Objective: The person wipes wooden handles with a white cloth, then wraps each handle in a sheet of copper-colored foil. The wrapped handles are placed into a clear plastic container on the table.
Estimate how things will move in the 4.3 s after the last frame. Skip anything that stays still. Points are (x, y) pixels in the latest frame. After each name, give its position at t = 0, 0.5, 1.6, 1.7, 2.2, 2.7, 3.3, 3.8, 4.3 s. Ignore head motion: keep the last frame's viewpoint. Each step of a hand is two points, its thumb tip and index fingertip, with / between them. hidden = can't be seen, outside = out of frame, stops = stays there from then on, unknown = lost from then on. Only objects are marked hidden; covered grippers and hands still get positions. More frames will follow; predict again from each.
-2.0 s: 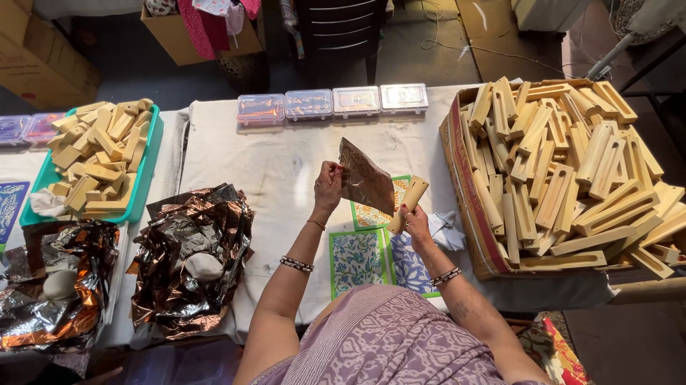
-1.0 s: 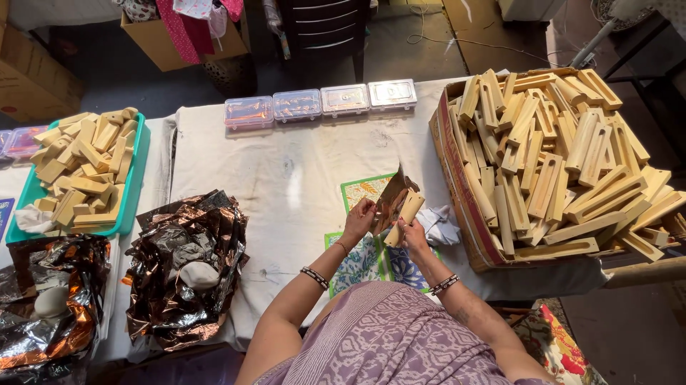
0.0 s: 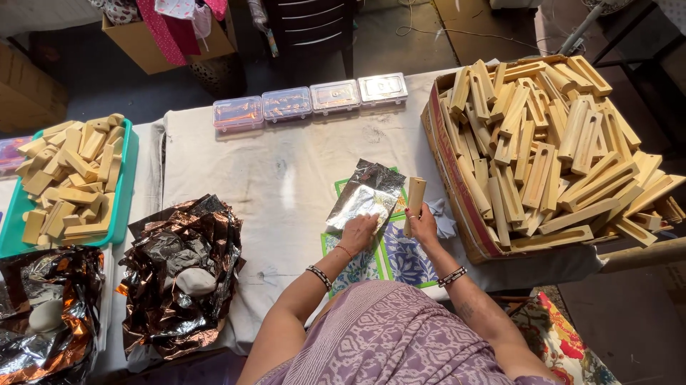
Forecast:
wooden handle: (414, 205) (366, 218) (356, 228) (356, 226) (359, 225) (361, 221) (359, 228) stops
left hand: (368, 225)/(376, 210) (352, 218)/(345, 214) (342, 237)/(338, 230) (341, 234)/(337, 229) (351, 240)/(350, 233) (354, 236)/(356, 230) (351, 230)/(349, 215) (352, 230)/(357, 218) (350, 234)/(354, 226)
right hand: (407, 207)/(412, 203) (373, 229)/(374, 215) (364, 237)/(365, 224) (365, 236)/(366, 225) (368, 233)/(369, 220) (369, 229)/(367, 218) (370, 235)/(366, 222) (372, 233)/(368, 221) (377, 231)/(370, 220)

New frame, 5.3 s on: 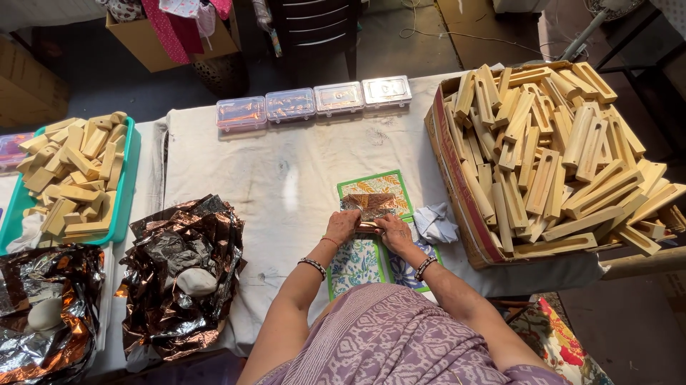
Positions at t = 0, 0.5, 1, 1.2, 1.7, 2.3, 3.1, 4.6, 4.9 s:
left hand: (356, 222)/(358, 218) (356, 228)/(360, 219) (354, 225)/(360, 215) (353, 224)/(359, 218) (354, 224)/(358, 219) (352, 224)/(358, 217) (349, 225)/(356, 216) (350, 232)/(361, 222) (347, 237)/(359, 224)
right hand: (376, 229)/(374, 219) (378, 227)/(376, 220) (388, 215)/(390, 216) (402, 211)/(402, 208) (393, 215)/(395, 213) (379, 225)/(380, 216) (384, 214)/(390, 210) (374, 234)/(372, 221) (377, 232)/(372, 223)

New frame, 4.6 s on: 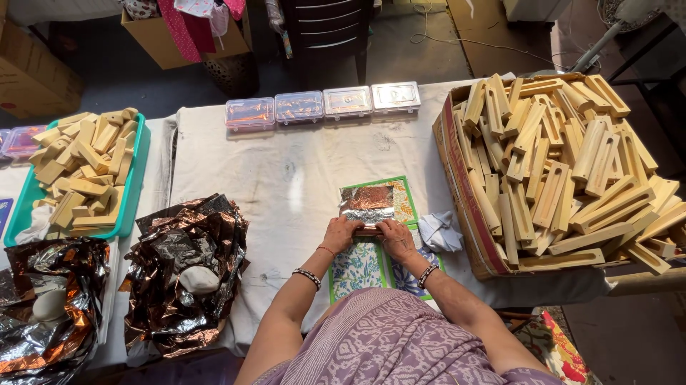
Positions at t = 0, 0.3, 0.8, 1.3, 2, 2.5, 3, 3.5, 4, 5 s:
copper-colored foil sheet: (367, 209) (365, 209) (363, 209) (364, 217) (363, 213) (364, 217) (363, 224) (364, 225) (364, 226) (365, 201)
wooden handle: (367, 231) (366, 232) (365, 227) (364, 229) (363, 224) (364, 224) (363, 225) (364, 225) (364, 226) (365, 201)
left hand: (353, 234)/(364, 225) (349, 239)/(363, 226) (354, 237)/(355, 221) (352, 236)/(354, 222) (354, 235)/(354, 222) (353, 227)/(353, 221) (347, 229)/(352, 220) (347, 228)/(352, 221) (349, 227)/(351, 217) (362, 208)/(361, 175)
right hand: (377, 237)/(376, 224) (380, 235)/(376, 226) (384, 228)/(373, 221) (373, 231)/(375, 223) (372, 232)/(372, 221) (380, 226)/(374, 224) (373, 232)/(373, 223) (380, 232)/(374, 221) (376, 228)/(377, 221) (385, 207)/(378, 216)

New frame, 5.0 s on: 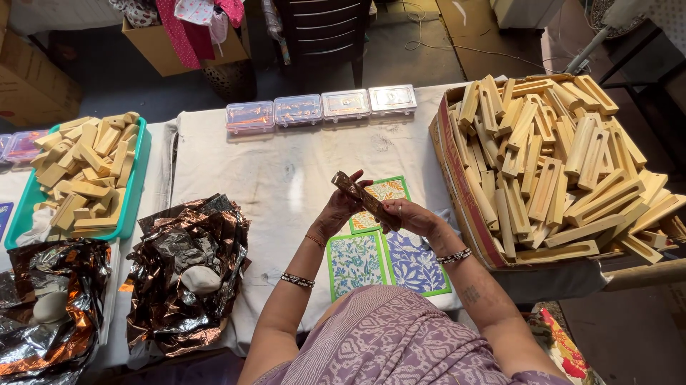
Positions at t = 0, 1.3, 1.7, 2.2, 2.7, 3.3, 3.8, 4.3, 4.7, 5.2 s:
copper-colored foil sheet: (366, 200) (365, 201) (383, 191) (423, 148) (424, 148) (426, 148) (404, 147) (372, 180) stops
wooden handle: (366, 200) (365, 201) (383, 191) (423, 148) (424, 148) (426, 148) (404, 147) (372, 180) stops
left hand: (362, 206)/(361, 174) (351, 187)/(350, 187) (320, 174)/(314, 172) (352, 257)/(340, 222) (352, 256)/(340, 222) (350, 253)/(338, 219) (350, 248)/(339, 214) (353, 186)/(353, 171) (350, 177)/(347, 171) (351, 179)/(350, 174)
right hand: (386, 206)/(379, 214) (384, 224)/(383, 199) (398, 208)/(397, 193) (423, 158)/(421, 162) (426, 154)/(420, 158) (433, 164)/(431, 167) (422, 161)/(419, 163) (406, 178)/(399, 185) (406, 182)/(398, 175) (405, 189)/(402, 175)

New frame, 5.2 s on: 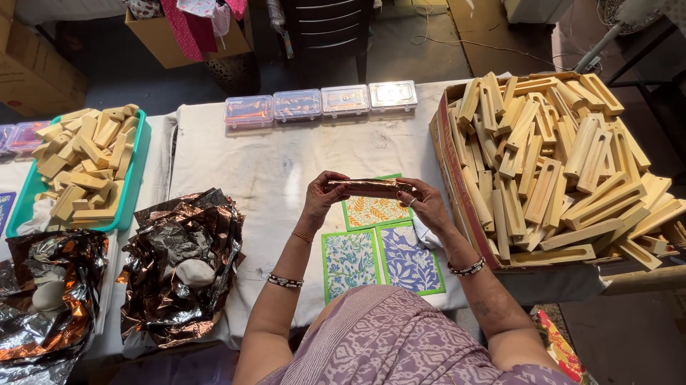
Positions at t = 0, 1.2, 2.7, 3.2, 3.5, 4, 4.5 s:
copper-colored foil sheet: (369, 188) (426, 152) (427, 140) (427, 140) (427, 140) (425, 132) (411, 142)
wooden handle: (369, 188) (426, 152) (427, 140) (427, 140) (427, 140) (425, 132) (411, 142)
left hand: (345, 185)/(345, 179) (347, 236)/(345, 241) (341, 237)/(339, 241) (335, 235)/(335, 242) stops
right hand: (400, 195)/(397, 181) (431, 162)/(426, 165) (429, 173)/(426, 174) (424, 174)/(425, 172) (415, 171)/(423, 160) (421, 161)/(429, 149) (408, 157)/(419, 150)

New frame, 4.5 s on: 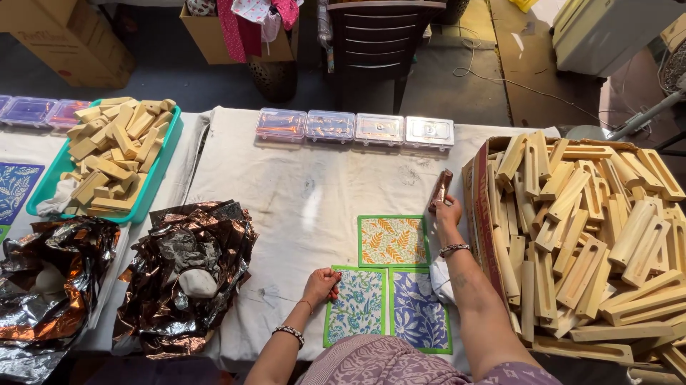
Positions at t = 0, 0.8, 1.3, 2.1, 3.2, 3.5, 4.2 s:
copper-colored foil sheet: (441, 190) (386, 251) (388, 252) (393, 256) (412, 217) (450, 199) (461, 203)
wooden handle: (441, 190) (386, 251) (388, 252) (393, 256) (412, 217) (450, 199) (461, 203)
left hand: (340, 272)/(338, 281) (358, 226)/(360, 220) (365, 241)/(365, 228) (364, 241)/(367, 235) (357, 226)/(358, 228) (355, 268)/(355, 273) (350, 278)/(349, 282)
right hand: (434, 198)/(447, 193) (430, 248)/(419, 224) (425, 248)/(426, 235) (426, 245)/(420, 236) (428, 239)/(431, 226) (454, 213)/(454, 211) (466, 214)/(467, 220)

